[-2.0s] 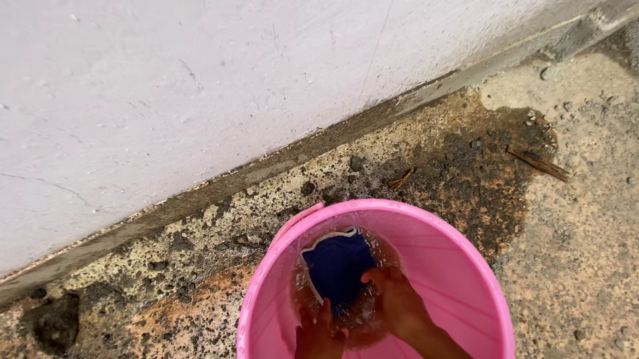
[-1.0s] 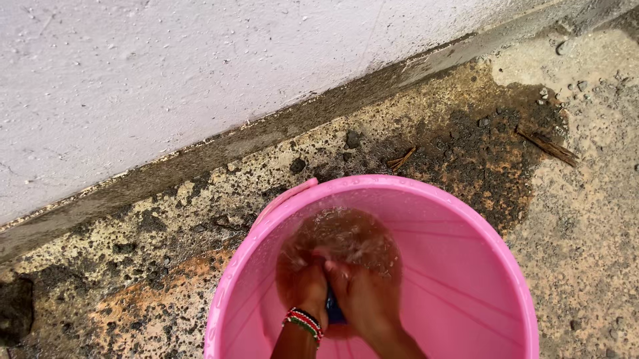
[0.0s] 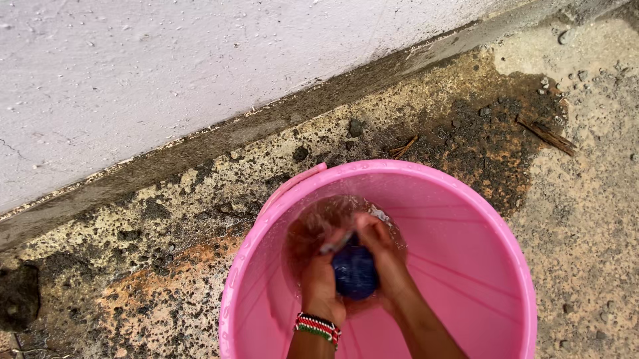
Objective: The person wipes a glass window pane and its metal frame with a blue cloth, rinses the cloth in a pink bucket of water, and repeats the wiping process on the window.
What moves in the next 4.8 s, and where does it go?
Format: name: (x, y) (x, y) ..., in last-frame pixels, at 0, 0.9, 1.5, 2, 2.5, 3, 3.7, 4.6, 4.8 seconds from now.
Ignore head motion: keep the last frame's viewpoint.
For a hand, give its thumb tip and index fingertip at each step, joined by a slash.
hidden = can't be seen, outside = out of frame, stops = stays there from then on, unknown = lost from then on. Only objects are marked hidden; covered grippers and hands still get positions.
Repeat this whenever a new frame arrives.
blue cloth with white trim: (353, 269) (359, 314) (332, 238) (325, 283) (321, 284) (332, 292) (321, 271) (420, 346) (413, 348)
left hand: (333, 242)/(340, 234) (329, 257)/(327, 268) (295, 263)/(297, 264) (316, 266)/(322, 263) (305, 238)/(332, 257) (305, 239)/(311, 248) (315, 269)/(333, 270) (396, 274)/(427, 263) (395, 296)/(428, 308)
right hand: (363, 224)/(347, 223) (335, 251)/(337, 263) (372, 240)/(360, 229) (330, 297)/(340, 314) (312, 309)/(316, 292) (337, 264)/(344, 253) (327, 318)/(326, 320) (478, 288)/(407, 237) (432, 201)/(347, 182)

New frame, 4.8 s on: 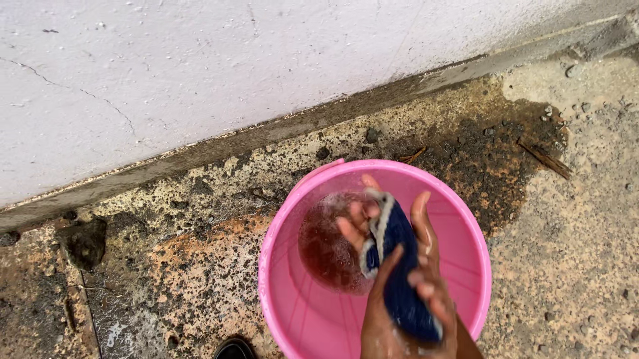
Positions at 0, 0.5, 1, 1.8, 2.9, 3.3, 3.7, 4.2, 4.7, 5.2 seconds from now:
blue cloth with white trim: (401, 271) (413, 296) (407, 308) (394, 321) hidden hidden hidden hidden hidden hidden
left hand: (395, 256)/(416, 262) (405, 283)/(426, 283) (430, 324)/(430, 343) (405, 342)/(375, 332) unknown
right hand: (425, 192)/(368, 174) (402, 253)/(402, 218) (395, 217)/(380, 243) (387, 246)/(391, 272) unknown

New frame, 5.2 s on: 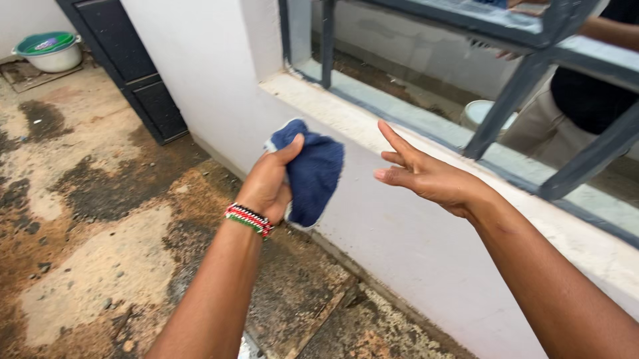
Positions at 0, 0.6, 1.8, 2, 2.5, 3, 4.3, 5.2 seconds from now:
blue cloth with white trim: (310, 175) (342, 186) (421, 56) (469, 30) outside outside outside outside
left hand: (298, 137)/(312, 135) (302, 154)/(302, 170) (376, 18)/(358, 24) outside/(425, 0) outside outside outside outside
right hand: (383, 173)/(385, 129) (369, 164)/(380, 157) (487, 55)/(474, 60) (540, 26)/(520, 32) outside outside outside outside

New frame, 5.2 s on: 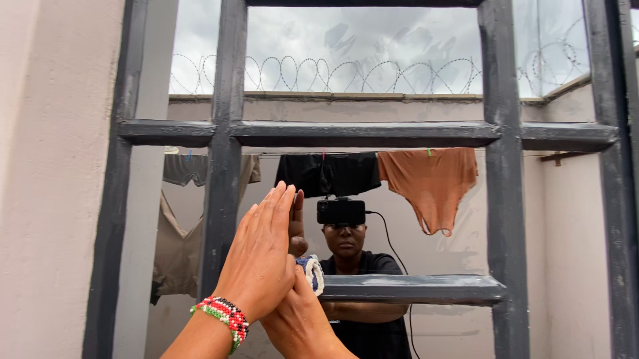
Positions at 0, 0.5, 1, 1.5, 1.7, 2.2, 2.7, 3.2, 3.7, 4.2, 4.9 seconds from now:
blue cloth with white trim: (310, 274) (376, 287) (491, 184) (479, 286) (463, 237) (415, 176) (345, 163) (300, 126) (267, 162) (253, 145) outside
left hand: (281, 252)/(287, 188) (307, 262)/(318, 211) (256, 247)/(238, 191) (243, 232)/(216, 175) (245, 233)/(219, 172) (209, 260)/(216, 205) (188, 238)/(197, 206) (188, 204)/(188, 210) (208, 205)/(206, 208) (205, 203)/(208, 182) (212, 292)/(220, 266)
right hand: (262, 309)/(253, 283) (389, 305)/(377, 287) (520, 211)/(503, 180) (473, 334)/(472, 286) (475, 257)/(469, 225) (402, 211)/(409, 177) (318, 208)/(327, 166) (282, 161)/(280, 121) (269, 197)/(248, 165) (249, 183)/(237, 148) outside

